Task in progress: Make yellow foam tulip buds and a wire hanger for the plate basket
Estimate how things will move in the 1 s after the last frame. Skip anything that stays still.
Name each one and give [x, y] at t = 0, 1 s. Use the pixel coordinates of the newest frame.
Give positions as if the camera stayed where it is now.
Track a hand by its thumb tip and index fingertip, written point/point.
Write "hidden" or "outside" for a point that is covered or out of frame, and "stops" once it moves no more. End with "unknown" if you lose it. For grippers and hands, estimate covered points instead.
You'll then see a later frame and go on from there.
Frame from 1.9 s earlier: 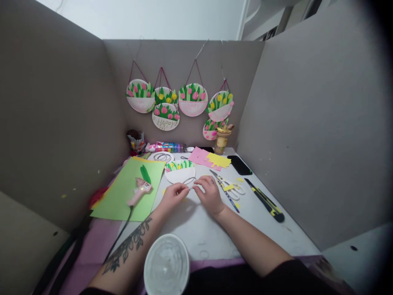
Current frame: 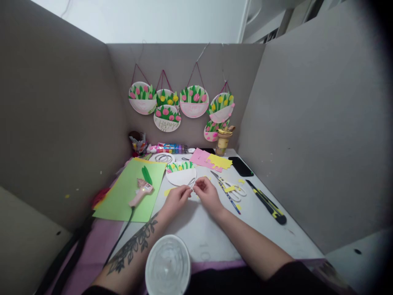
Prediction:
left hand: [191, 191]/[192, 196] [182, 185]/[183, 191]
right hand: [194, 187]/[196, 183] outside/[152, 261]

